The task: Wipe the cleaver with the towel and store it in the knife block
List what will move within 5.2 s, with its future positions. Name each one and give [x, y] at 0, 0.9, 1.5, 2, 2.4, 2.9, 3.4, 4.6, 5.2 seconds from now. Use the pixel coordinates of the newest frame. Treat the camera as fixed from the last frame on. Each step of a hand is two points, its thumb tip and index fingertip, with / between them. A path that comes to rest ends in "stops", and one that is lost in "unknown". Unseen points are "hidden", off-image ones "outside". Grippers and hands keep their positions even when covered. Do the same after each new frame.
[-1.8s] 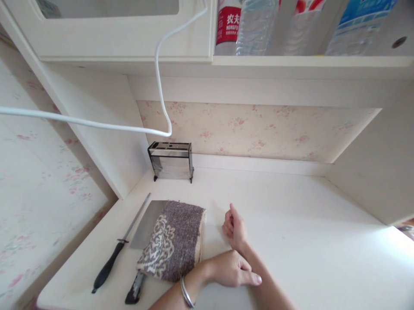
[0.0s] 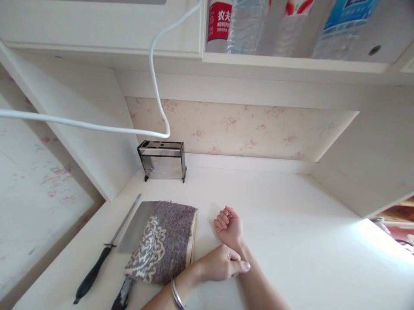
purple-gray patterned towel: [164, 243] [160, 248] [202, 271] [220, 276] [226, 224] [226, 212] [228, 212] hidden [224, 214]
steel cleaver with black handle: [132, 239] [132, 239] [137, 238] [153, 232] [186, 205] [202, 197] [204, 202] [201, 202] [201, 200]
left hand: [252, 265]/[234, 273] [121, 273]/[124, 282] [134, 270]/[131, 270] [152, 262]/[153, 261] [190, 242]/[188, 229] [203, 227]/[200, 218] [204, 234]/[201, 224] [204, 238]/[202, 225] [203, 232]/[199, 222]
right hand: [226, 207]/[229, 216] [180, 236]/[187, 216] [225, 253]/[222, 245] [244, 255]/[243, 233] [241, 217]/[239, 206] [238, 204]/[233, 200] [241, 203]/[232, 201] unknown

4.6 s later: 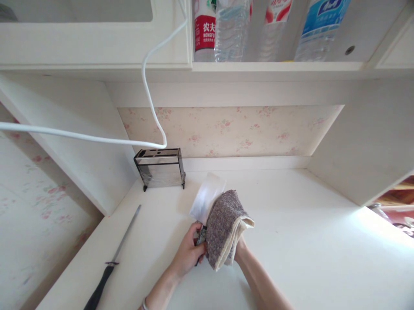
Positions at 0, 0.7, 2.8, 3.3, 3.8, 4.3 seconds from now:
purple-gray patterned towel: hidden [227, 218] hidden [234, 221] [220, 223] [219, 224]
steel cleaver with black handle: [203, 207] [202, 205] [212, 209] [211, 209] [213, 207] [218, 200]
left hand: [209, 244]/[206, 231] [208, 239]/[203, 229] [213, 246]/[207, 235] [213, 244]/[207, 234] [214, 252]/[215, 237] [216, 252]/[219, 240]

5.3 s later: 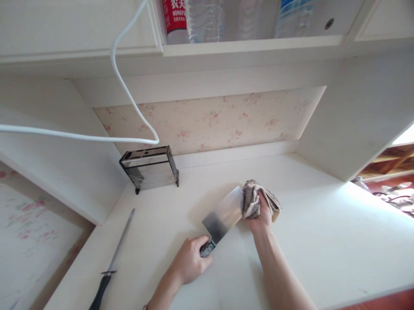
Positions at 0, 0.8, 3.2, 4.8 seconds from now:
steel cleaver with black handle: [221, 220] [200, 206] [202, 197] [218, 218]
left hand: [209, 255]/[209, 255] [186, 242]/[197, 243] [185, 227]/[192, 244] [211, 244]/[216, 253]

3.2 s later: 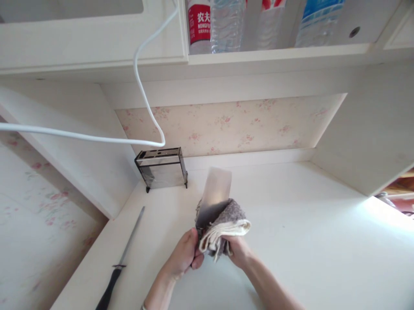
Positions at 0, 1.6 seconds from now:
steel cleaver with black handle: [213, 201] [229, 223]
left hand: [195, 229]/[201, 247] [222, 248]/[226, 258]

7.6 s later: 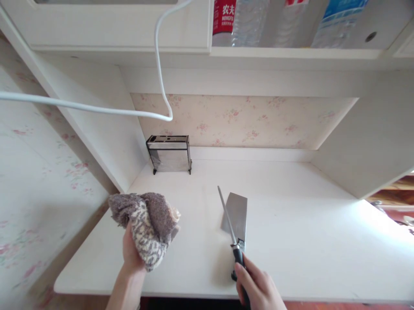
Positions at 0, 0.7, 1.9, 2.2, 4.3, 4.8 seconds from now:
purple-gray patterned towel: [146, 226] [165, 238] [208, 250] [220, 248] [299, 249] [299, 249]
honing steel with black handle: [235, 243] [209, 229] [195, 236] stops
metal knife block with black trim: [170, 154] [170, 154] [170, 154] [170, 154] [209, 152] [223, 161]
left hand: [138, 214]/[152, 201] [157, 227]/[168, 220] unknown
right hand: [237, 264]/[229, 268] [213, 237]/[214, 252] [240, 230]/[223, 219] [237, 249]/[236, 218] [223, 148]/[222, 139] [243, 162]/[244, 150]

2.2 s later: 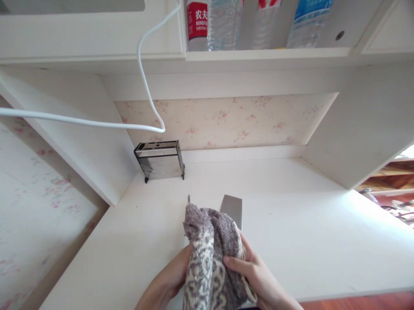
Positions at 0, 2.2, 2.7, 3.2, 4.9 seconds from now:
purple-gray patterned towel: [213, 257] [293, 249] stops
metal knife block with black trim: [160, 160] [199, 156] [215, 164] stops
left hand: [207, 244]/[217, 247] [179, 153]/[179, 150] [198, 160]/[198, 153] unknown
right hand: [229, 258]/[229, 223] [212, 151]/[211, 142] [233, 163]/[234, 151] [249, 234]/[234, 228] unknown

